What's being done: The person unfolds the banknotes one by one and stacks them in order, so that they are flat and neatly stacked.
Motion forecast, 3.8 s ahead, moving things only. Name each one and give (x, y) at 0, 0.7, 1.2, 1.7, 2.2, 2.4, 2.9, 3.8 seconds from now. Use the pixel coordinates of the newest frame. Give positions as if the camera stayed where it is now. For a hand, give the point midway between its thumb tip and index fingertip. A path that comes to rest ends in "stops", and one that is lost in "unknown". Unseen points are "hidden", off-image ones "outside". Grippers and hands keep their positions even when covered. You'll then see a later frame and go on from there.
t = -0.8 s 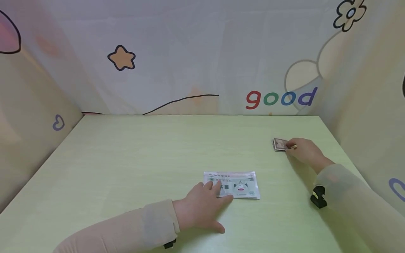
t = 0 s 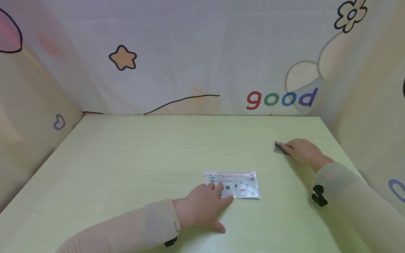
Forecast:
brown play banknote: (282, 148) (273, 151) (243, 175) (237, 178) (232, 176) (232, 181) (233, 188) (233, 189)
left hand: (229, 208) (233, 187) (229, 161) (226, 162) (217, 167) (217, 168) (219, 182) (220, 188)
right hand: (281, 148) (272, 143) (239, 161) (234, 167) (245, 168) (246, 172) (245, 181) (245, 189)

